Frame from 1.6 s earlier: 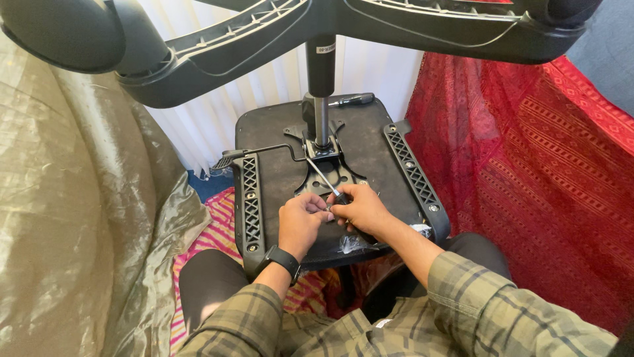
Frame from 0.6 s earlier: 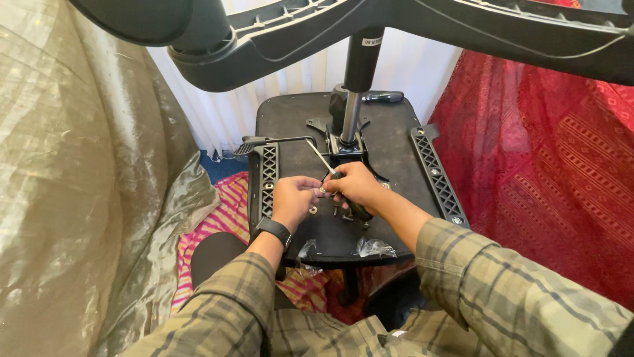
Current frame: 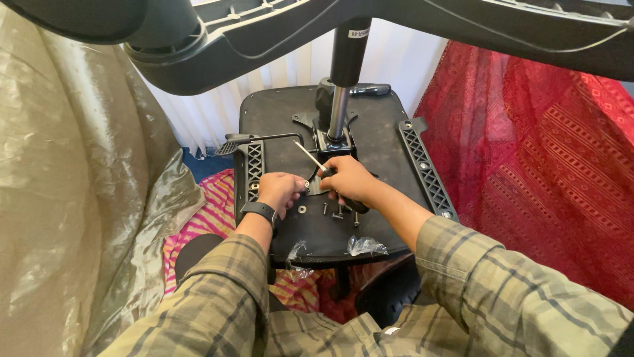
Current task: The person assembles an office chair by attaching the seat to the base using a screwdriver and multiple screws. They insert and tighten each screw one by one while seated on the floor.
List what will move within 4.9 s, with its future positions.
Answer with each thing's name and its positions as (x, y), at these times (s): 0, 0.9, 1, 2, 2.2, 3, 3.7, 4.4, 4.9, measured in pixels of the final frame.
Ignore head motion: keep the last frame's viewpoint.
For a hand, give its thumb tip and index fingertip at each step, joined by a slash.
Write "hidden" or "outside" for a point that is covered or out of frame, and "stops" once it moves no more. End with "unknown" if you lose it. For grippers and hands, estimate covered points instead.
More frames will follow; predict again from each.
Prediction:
black-handled screwdriver: (330, 176) (347, 184) (348, 183) (332, 131) (332, 155) (326, 156) (315, 154) (310, 151) (311, 149)
right hand: (321, 186)/(321, 179) (343, 195)/(349, 179) (344, 194)/(348, 179) (331, 136)/(351, 114) (332, 144)/(351, 131) (327, 145)/(333, 136) (306, 138)/(311, 132) (304, 147)/(310, 130) (311, 148)/(306, 132)

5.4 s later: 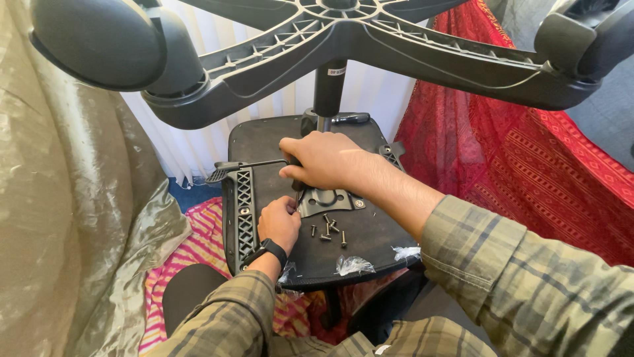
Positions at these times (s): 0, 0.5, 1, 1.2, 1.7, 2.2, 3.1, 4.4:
black-handled screwdriver: (297, 177) (296, 178) (297, 178) (298, 173) (297, 175) (298, 175) (313, 177) (381, 173)
right hand: (289, 175)/(298, 159) (283, 176)/(298, 157) (280, 177)/(295, 159) (288, 171)/(289, 150) (291, 175)/(289, 160) (298, 165)/(296, 154) (313, 163)/(317, 155) (386, 171)/(396, 169)

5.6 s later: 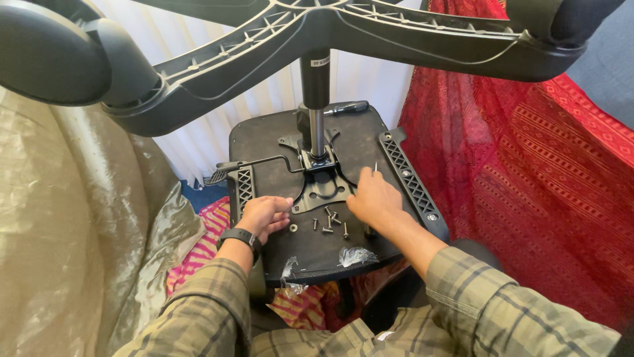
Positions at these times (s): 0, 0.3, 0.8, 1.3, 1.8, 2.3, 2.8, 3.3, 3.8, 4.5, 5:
metal screw with washer: (290, 203) (305, 196) (319, 197) (316, 199) (313, 202) (310, 204) (298, 207) (296, 208) (295, 207) hidden hidden
left hand: (291, 201)/(287, 202) (299, 196)/(300, 195) (282, 204)/(283, 199) (288, 203)/(287, 200) (290, 205)/(289, 201) (287, 207)/(290, 200) (288, 207)/(292, 200) (289, 207)/(292, 200) (289, 207)/(293, 199) (288, 206)/(294, 201) (286, 208)/(292, 204)
right hand: (350, 197)/(364, 181) (300, 199)/(302, 197) (325, 194)/(330, 196) (338, 198)/(347, 195) (341, 199)/(347, 196) (309, 200)/(312, 201) (302, 205)/(302, 204) (300, 204)/(302, 203) (300, 203)/(296, 199) (298, 207)/(296, 204) (300, 211)/(301, 204)

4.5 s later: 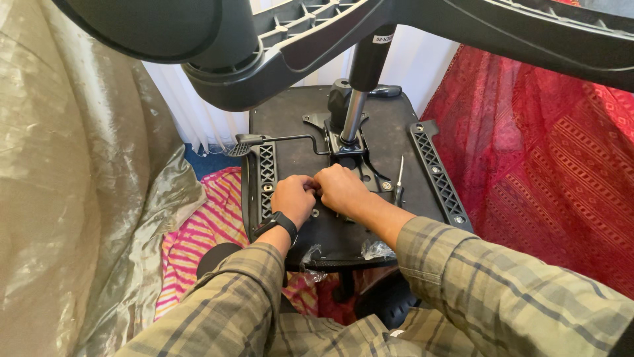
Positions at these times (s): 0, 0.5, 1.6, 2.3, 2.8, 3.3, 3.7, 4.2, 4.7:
black-handled screwdriver: (399, 189) (399, 189) (399, 189) (397, 192) (397, 188) (395, 182) (390, 184) stops
right hand: (322, 191)/(319, 188) (321, 196)/(322, 189) (321, 196)/(325, 197) (375, 200)/(399, 183) (385, 192)/(403, 191) (391, 200)/(397, 175) (387, 203)/(386, 180) (385, 202)/(387, 176) (389, 201)/(392, 182)

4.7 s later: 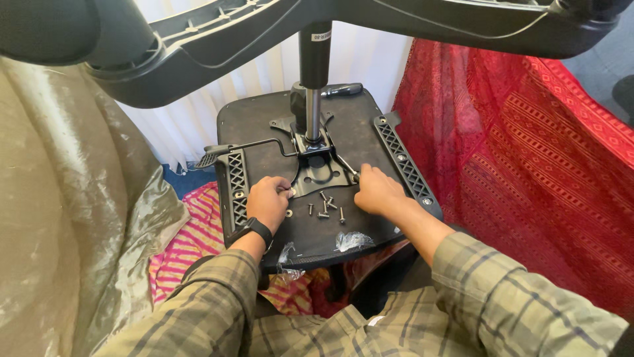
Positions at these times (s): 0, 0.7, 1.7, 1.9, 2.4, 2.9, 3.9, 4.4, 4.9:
black-handled screwdriver: (358, 177) (297, 164) (282, 158) (281, 158) (280, 155) (273, 156) stops
right hand: (361, 191)/(362, 173) (286, 152)/(296, 134) (254, 143)/(263, 126) (254, 142)/(264, 126) (257, 137)/(266, 121) (247, 149)/(256, 132) (257, 148)/(256, 130) (264, 146)/(259, 134) (248, 150)/(258, 128)

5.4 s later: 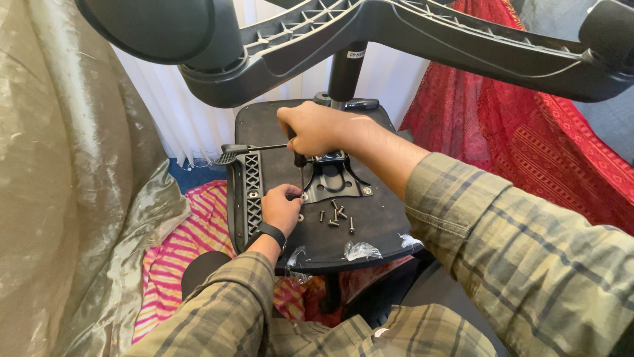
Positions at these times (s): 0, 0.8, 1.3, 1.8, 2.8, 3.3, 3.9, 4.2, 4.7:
black-handled screwdriver: (299, 159) (302, 155) (301, 157) (298, 162) (303, 166) (389, 181) (386, 189) stops
right hand: (292, 146)/(292, 132) (284, 138)/(304, 121) (288, 143)/(294, 126) (280, 154)/(293, 132) (307, 162)/(297, 148) (407, 186)/(406, 186) (384, 202)/(398, 194) (394, 204)/(405, 193) (379, 197)/(387, 182)

